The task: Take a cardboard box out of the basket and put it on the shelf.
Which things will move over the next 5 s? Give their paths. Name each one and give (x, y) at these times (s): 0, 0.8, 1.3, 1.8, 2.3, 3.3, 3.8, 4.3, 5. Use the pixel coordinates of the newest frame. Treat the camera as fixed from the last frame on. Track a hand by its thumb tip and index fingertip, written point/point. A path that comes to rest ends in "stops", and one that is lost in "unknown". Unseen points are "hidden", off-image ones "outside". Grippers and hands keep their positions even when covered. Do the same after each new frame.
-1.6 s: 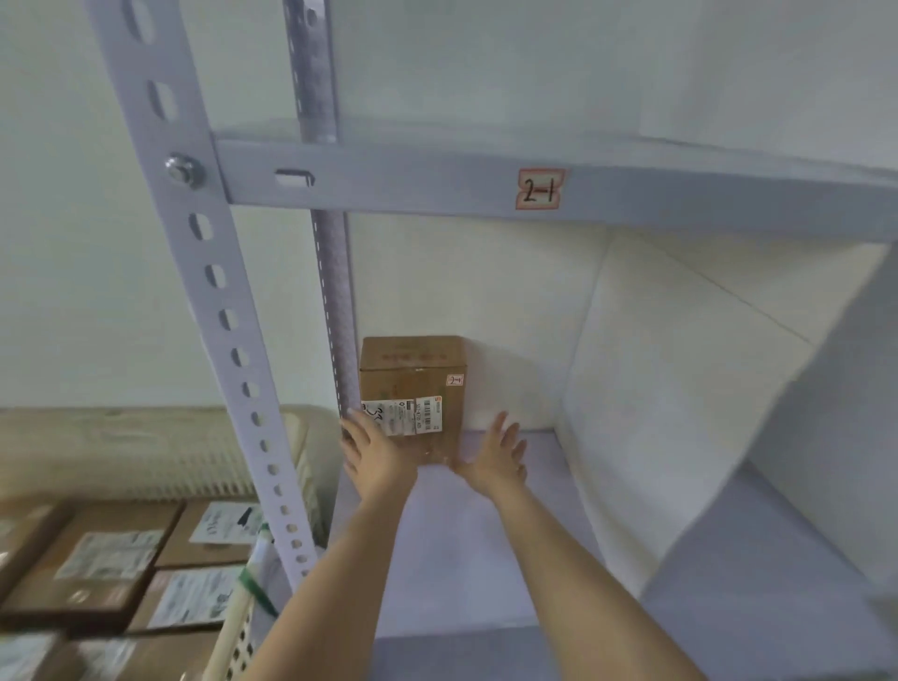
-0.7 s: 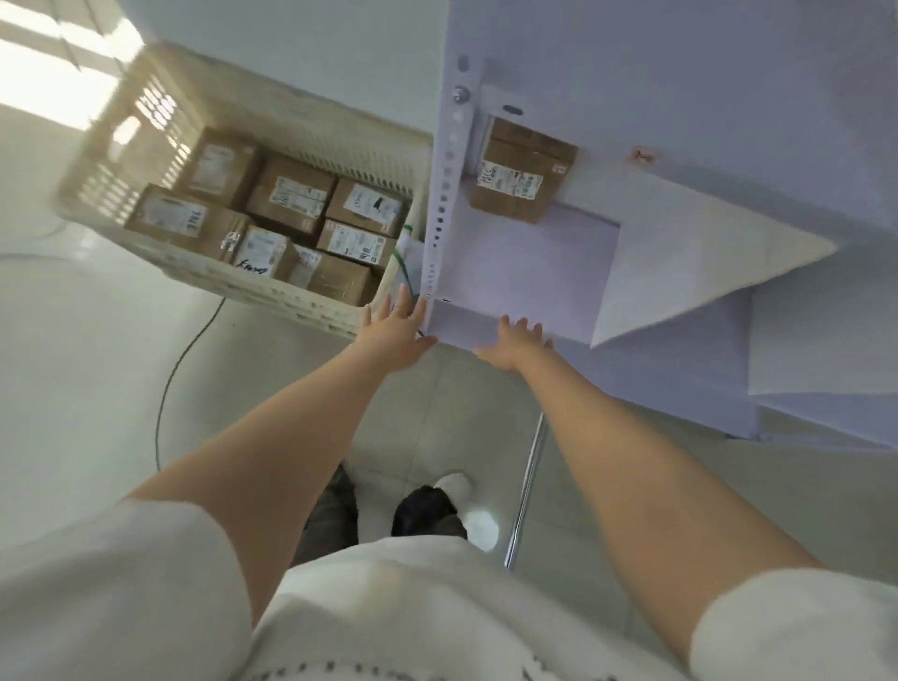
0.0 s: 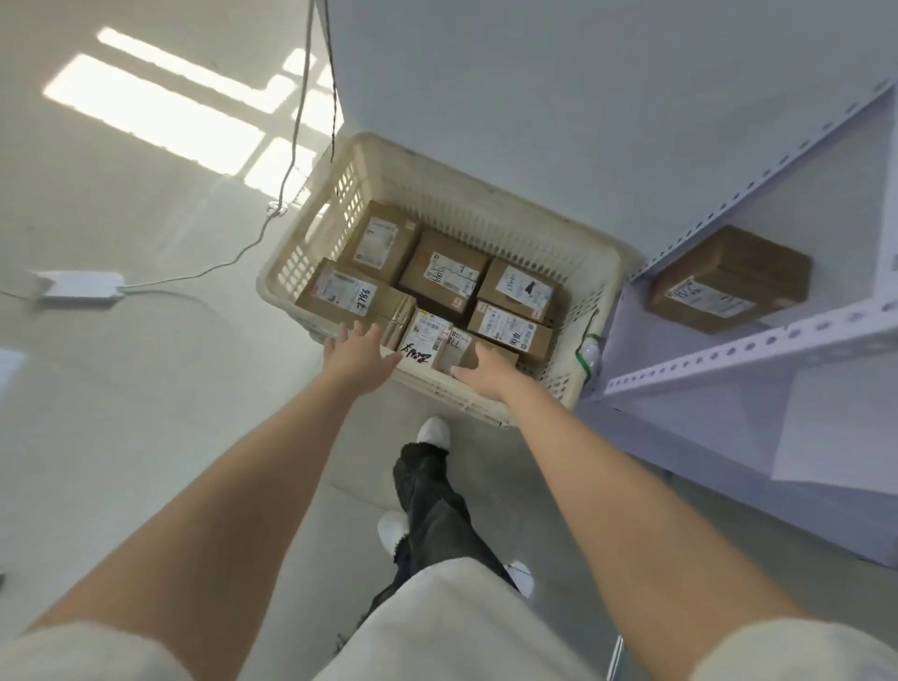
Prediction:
small cardboard box with yellow-cornered label: (427, 338) (426, 339) (443, 330) (509, 162) outside outside outside outside outside
left hand: (398, 350)/(375, 320) (421, 338)/(412, 326) (439, 325)/(426, 320) (509, 155)/(479, 144) outside unknown
right hand: (451, 368)/(479, 343) (431, 352)/(449, 354) (444, 332)/(460, 344) (504, 155)/(510, 174) outside unknown

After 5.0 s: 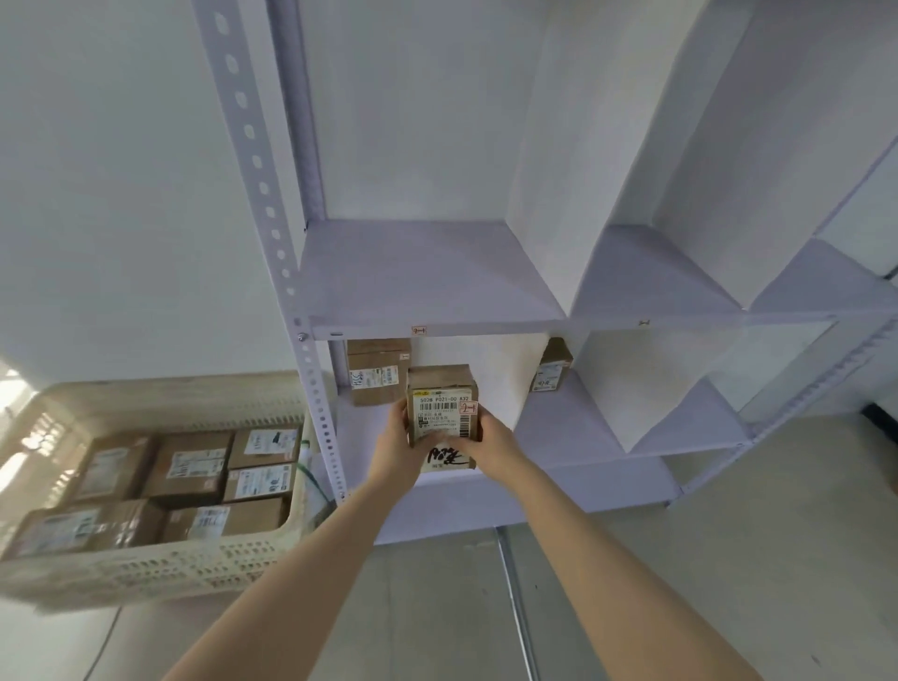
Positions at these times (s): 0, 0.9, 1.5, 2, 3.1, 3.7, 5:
small cardboard box with yellow-cornered label: (443, 414) (434, 432) (431, 406) (432, 395) (433, 376) (432, 369) (430, 376)
left hand: (438, 433)/(415, 403) (431, 446)/(418, 423) (425, 422)/(417, 412) (427, 410)/(421, 399) (424, 388)/(418, 388) (421, 384)/(417, 386) (437, 416)/(417, 382)
right hand: (440, 435)/(450, 407) (438, 447)/(438, 428) (432, 421)/(437, 406) (434, 409)/(435, 396) (431, 388)/(431, 381) (432, 381)/(433, 371) (459, 404)/(472, 385)

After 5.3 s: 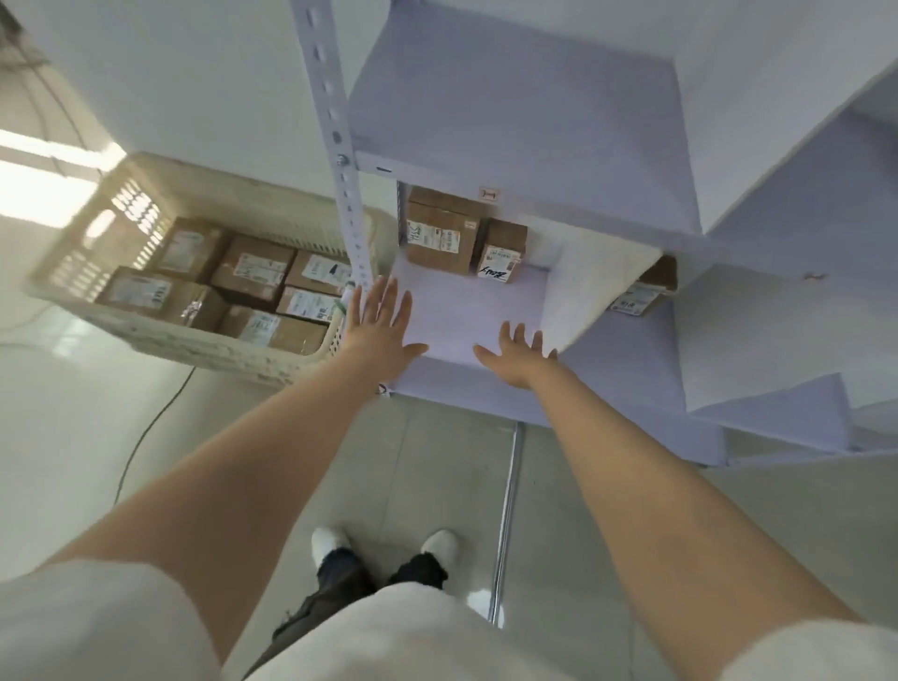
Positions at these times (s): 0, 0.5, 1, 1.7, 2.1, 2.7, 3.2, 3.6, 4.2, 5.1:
long cardboard box marked 7786: (161, 299) (161, 299) (161, 299) (161, 299) (161, 299) (149, 299) (146, 286) (135, 268) (176, 239) (47, 106)
left hand: (424, 338)/(405, 287) (208, 378)/(169, 323) (46, 347)/outside (73, 267)/(46, 254) (145, 287)/(125, 283) (151, 297)/(125, 322) (135, 276)/(104, 311) (131, 259)/(89, 289) (155, 228)/(152, 233) outside/(31, 75)
right hand: (476, 348)/(505, 325) (272, 377)/(314, 337) (103, 340)/(160, 307) (155, 268)/(196, 255) (184, 299)/(219, 291) (161, 283)/(189, 276) (154, 274)/(177, 274) (135, 255)/(165, 260) (168, 242)/(195, 243) (7, 95)/(77, 97)

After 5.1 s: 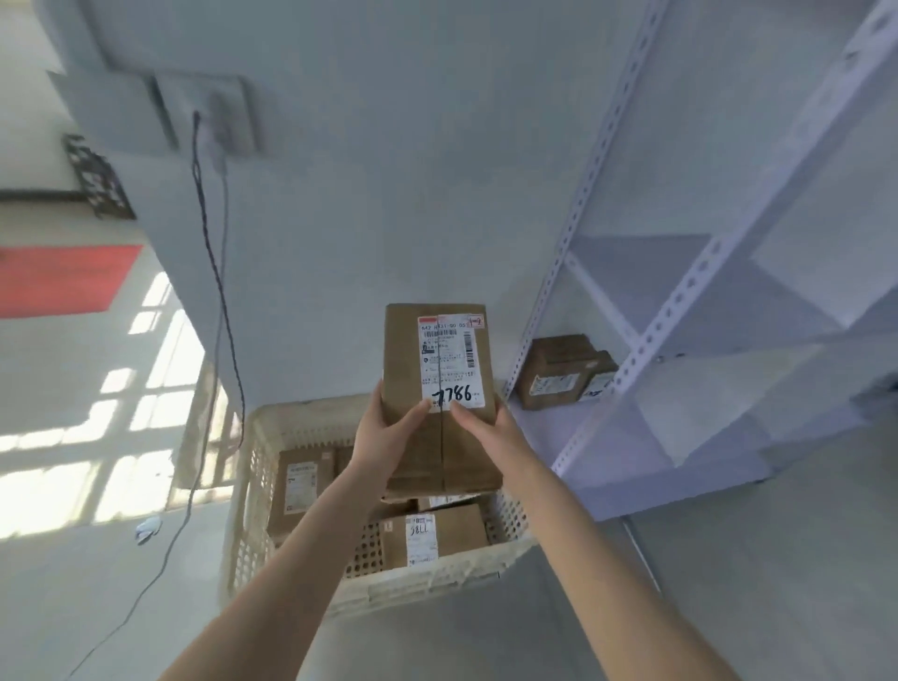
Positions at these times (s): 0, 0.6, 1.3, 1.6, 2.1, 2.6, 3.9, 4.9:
long cardboard box marked 7786: (441, 399) (697, 433) (860, 489) outside outside outside outside (845, 203)
left hand: (432, 398)/(402, 379) (686, 431)/(630, 400) (836, 485)/(781, 448) outside outside outside (876, 254)/(845, 234) (828, 230)/(793, 223)
right hand: (448, 403)/(460, 384) (717, 447)/(703, 418) (864, 498)/(828, 443) outside outside outside (892, 263)/(889, 232) (830, 241)/(829, 216)

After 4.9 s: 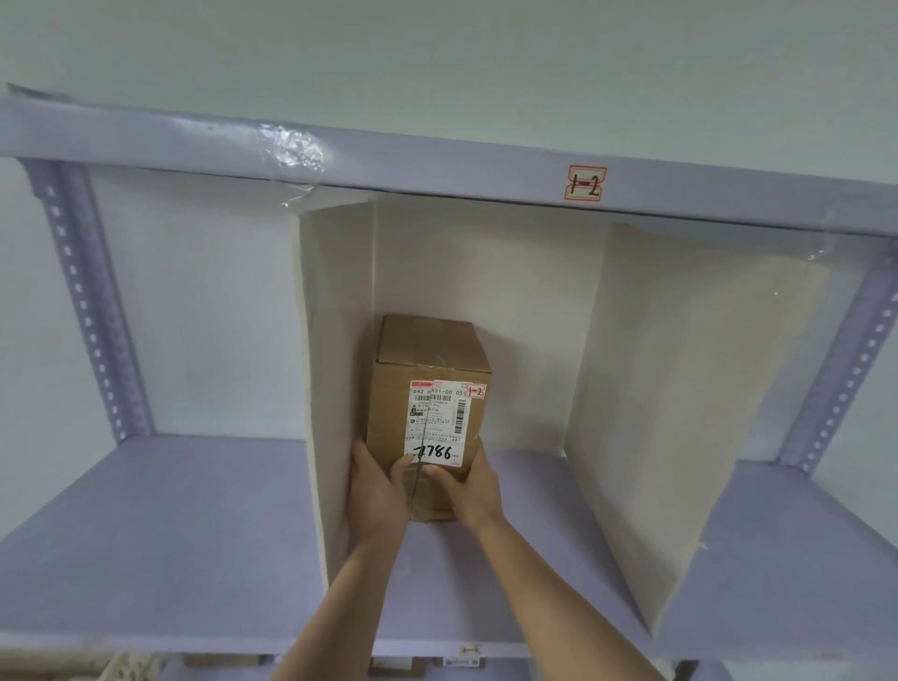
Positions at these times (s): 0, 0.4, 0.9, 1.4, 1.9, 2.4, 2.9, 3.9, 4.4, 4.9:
left hand: (404, 454)/(363, 440) (410, 489)/(352, 449) (401, 490)/(359, 459) outside/(397, 656) outside unknown
right hand: (427, 470)/(454, 433) (424, 474)/(451, 438) (437, 497)/(489, 464) (483, 675)/(512, 600) outside outside outside outside outside outside

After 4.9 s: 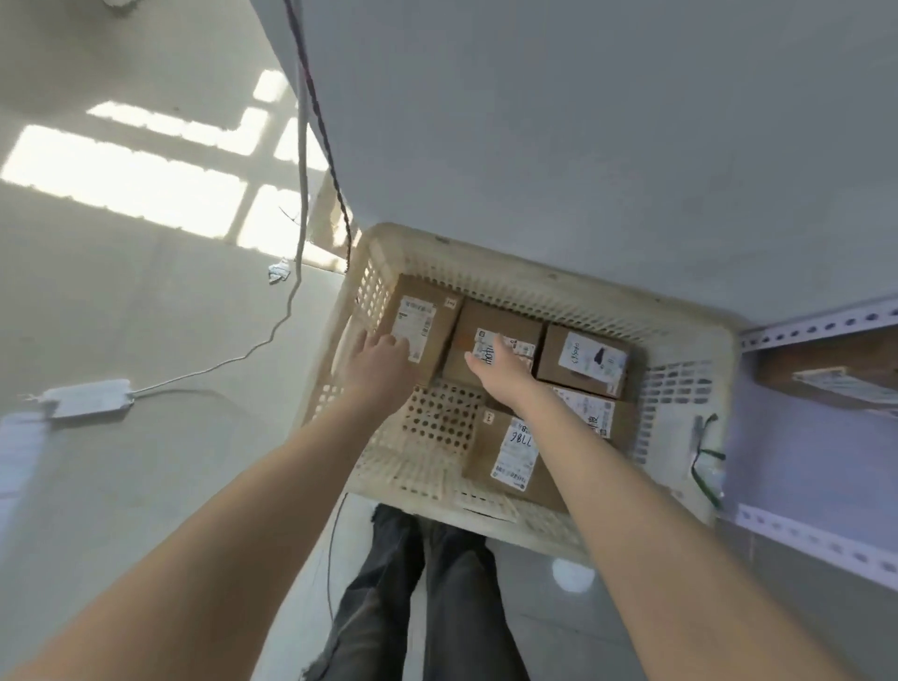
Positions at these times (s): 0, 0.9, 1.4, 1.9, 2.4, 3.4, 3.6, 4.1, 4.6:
cardboard box with white label and 1-1 sticker: (418, 326) (418, 331) (428, 325) (433, 323) (450, 353) outside outside hidden hidden
left hand: (411, 357)/(405, 334) (407, 318)/(390, 313) (417, 310)/(396, 296) (433, 311)/(406, 307) (448, 351)/(435, 342) outside outside unknown
right hand: (465, 351)/(498, 332) (432, 326)/(452, 337) (433, 321)/(466, 332) (441, 310)/(484, 322) (456, 338)/(473, 340) outside outside unknown

